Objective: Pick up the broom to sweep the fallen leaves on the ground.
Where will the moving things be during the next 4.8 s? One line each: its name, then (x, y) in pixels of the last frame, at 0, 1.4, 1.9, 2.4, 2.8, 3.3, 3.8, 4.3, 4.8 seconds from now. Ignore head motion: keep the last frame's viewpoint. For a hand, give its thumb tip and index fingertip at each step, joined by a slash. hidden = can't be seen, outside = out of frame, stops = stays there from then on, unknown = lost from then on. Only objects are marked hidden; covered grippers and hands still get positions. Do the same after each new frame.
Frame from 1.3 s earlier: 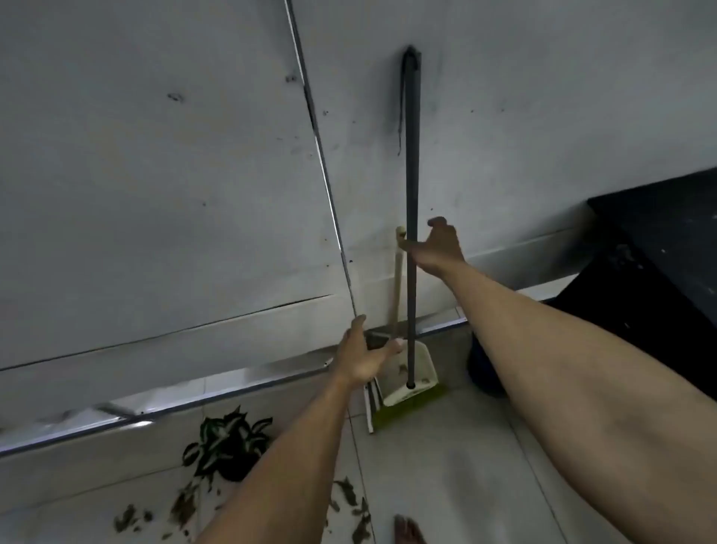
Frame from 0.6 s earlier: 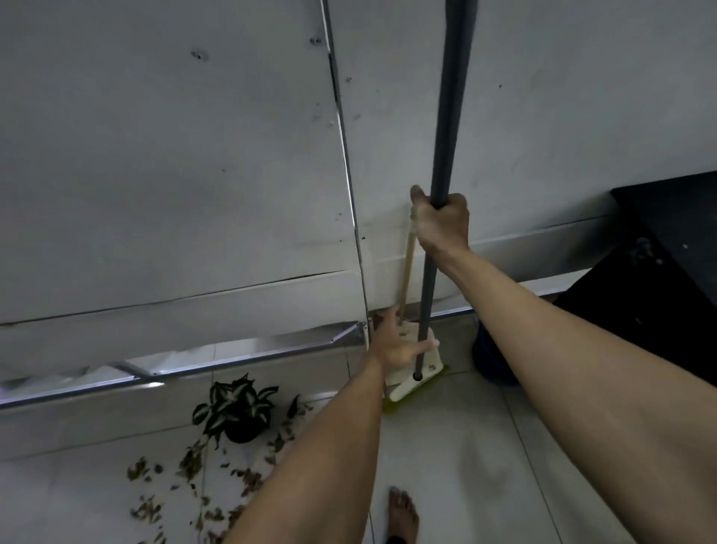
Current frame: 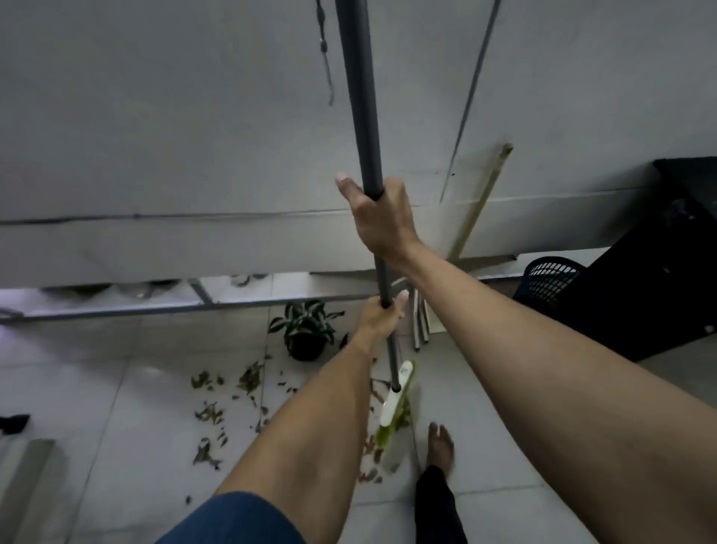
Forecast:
broom with gray handle and green bristles: (382, 269) (72, 303) (121, 324) (160, 358) (139, 335) (190, 315) (202, 343) (122, 349) (95, 424)
dry fallen leaves: (235, 409) (235, 409) (235, 409) (160, 429) (157, 433) (189, 414) (189, 432) (157, 465) (163, 479)
left hand: (405, 296)/(403, 313) (103, 318)/(103, 327) (137, 337)/(143, 342) (182, 371)/(184, 378) (177, 338)/(171, 338) (217, 325)/(211, 333) (230, 353)/(231, 359) (165, 348)/(158, 362) (122, 431)/(128, 438)
right hand: (340, 178)/(366, 206) (12, 266)/(18, 288) (80, 288)/(69, 313) (110, 318)/(111, 343) (90, 282)/(82, 300) (160, 274)/(153, 288) (172, 303)/(157, 316) (59, 306)/(44, 327) (18, 406)/(19, 430)

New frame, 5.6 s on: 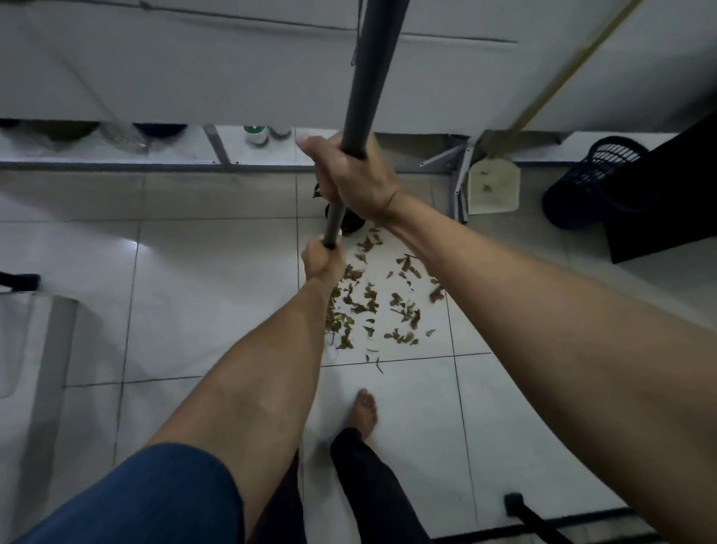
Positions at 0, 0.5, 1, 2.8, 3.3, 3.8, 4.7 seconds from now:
broom with gray handle and green bristles: (335, 218) (342, 167) (370, 213) (488, 69) (366, 165) (317, 222) (346, 221)
dry fallen leaves: (364, 303) (356, 282) (345, 270) (478, 214) (435, 236) (366, 275) (376, 266)
left hand: (337, 233)/(336, 245) (341, 185)/(332, 195) (364, 234)/(359, 243) unknown
right hand: (306, 145)/(333, 178) (347, 75)/(359, 117) (386, 141)/(385, 163) (470, 67)/(470, 84) (366, 134)/(355, 164) (360, 243)/(363, 200) (376, 235)/(375, 238)

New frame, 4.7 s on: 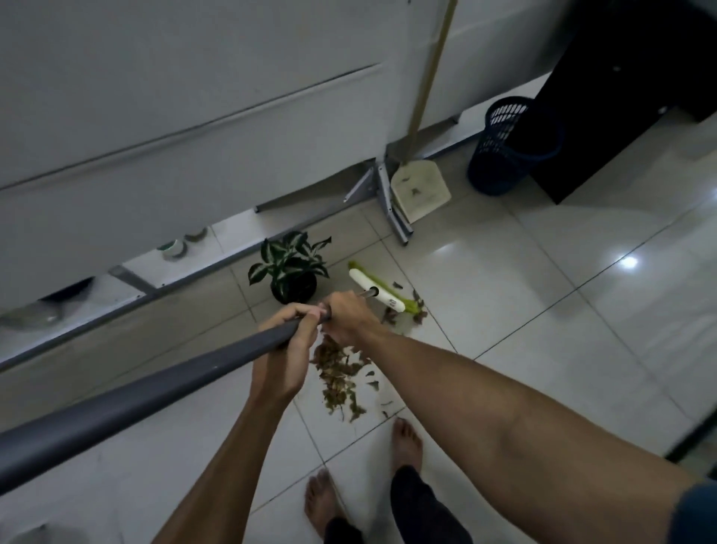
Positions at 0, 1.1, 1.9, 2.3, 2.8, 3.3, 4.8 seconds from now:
broom with gray handle and green bristles: (286, 331) (292, 356) (357, 354) (338, 342) (298, 347) (328, 368) (243, 280)
dry fallen leaves: (339, 372) (348, 392) (376, 385) (356, 388) (349, 341) (356, 363) (330, 337)
left hand: (317, 309)/(328, 317) (314, 341)/(323, 346) (384, 353)/(388, 356) (359, 344)/(367, 350) (316, 348)/(326, 356) (344, 383)/(353, 388) (257, 286)/(269, 283)
right hand: (328, 318)/(327, 323) (322, 344)/(324, 349) (391, 353)/(392, 350) (369, 344)/(366, 350) (334, 339)/(327, 350) (356, 382)/(353, 388) (268, 290)/(261, 291)

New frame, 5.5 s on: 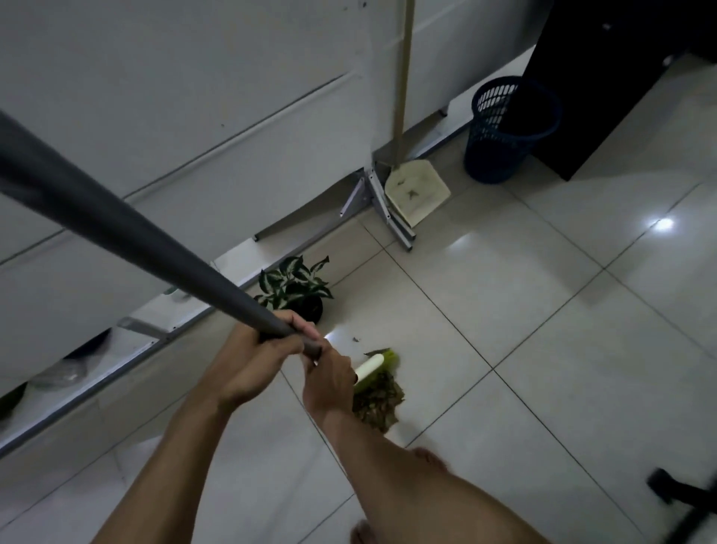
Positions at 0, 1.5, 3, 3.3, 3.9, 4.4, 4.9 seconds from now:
broom with gray handle and green bristles: (291, 337) (293, 401) (317, 418) (279, 444) (293, 426) (241, 493) (288, 478)
dry fallen leaves: (379, 400) (353, 423) (356, 424) (352, 440) (359, 423) (344, 455) (347, 437)
left hand: (316, 342)/(325, 339) (280, 427)/(285, 407) (303, 424)/(317, 418) (254, 453)/(262, 449) (272, 449)/(284, 444) (202, 523)/(210, 527) (256, 509)/(271, 512)
right hand: (310, 350)/(309, 349) (325, 372)/(316, 361) (351, 389)/(348, 375) (319, 414)/(317, 400) (337, 416)/(341, 405) (297, 455)/(296, 446) (346, 453)/(345, 432)

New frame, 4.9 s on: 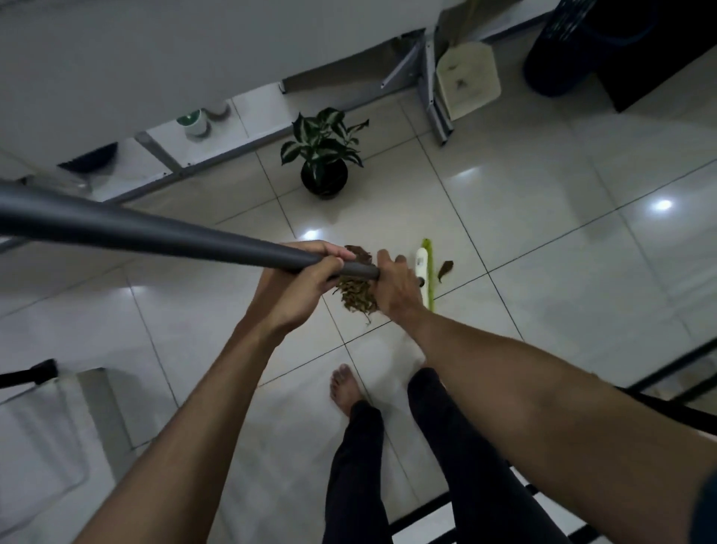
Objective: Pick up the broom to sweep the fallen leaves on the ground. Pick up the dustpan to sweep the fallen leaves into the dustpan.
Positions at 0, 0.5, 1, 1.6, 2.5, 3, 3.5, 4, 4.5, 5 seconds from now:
broom with gray handle and green bristles: (342, 268) (340, 247) (409, 251) (348, 261) (521, 79) outside outside outside outside outside
cream long-handled dustpan: (468, 78) (468, 78) (468, 78) (468, 78) (468, 78) (468, 78) (468, 78) (468, 78) (480, 61) (526, 51)
dry fallen leaves: (357, 289) (362, 269) (400, 283) (384, 258) (359, 279) stops
left hand: (338, 258)/(355, 259) (343, 229)/(361, 233) (414, 240)/(433, 242) (359, 246)/(372, 251) (640, 8)/(621, 1) outside outside outside outside outside
right hand: (380, 276)/(381, 261) (369, 259)/(371, 249) (436, 258)/(439, 243) (371, 273)/(372, 257) (475, 166)/(475, 165) (624, 56)/(618, 56) outside outside outside outside

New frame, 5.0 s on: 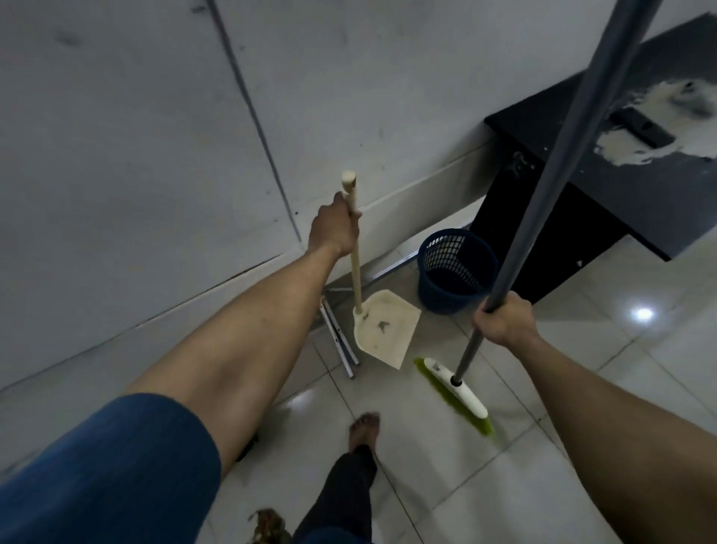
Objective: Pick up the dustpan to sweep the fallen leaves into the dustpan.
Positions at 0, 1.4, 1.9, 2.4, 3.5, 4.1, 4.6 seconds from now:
broom with gray handle and green bristles: (500, 292) outside outside outside outside outside outside
cream long-handled dustpan: (385, 326) outside outside outside outside outside outside
left hand: (357, 210)/(347, 208) outside outside outside outside outside outside
right hand: (479, 311)/(480, 312) outside outside outside outside outside outside

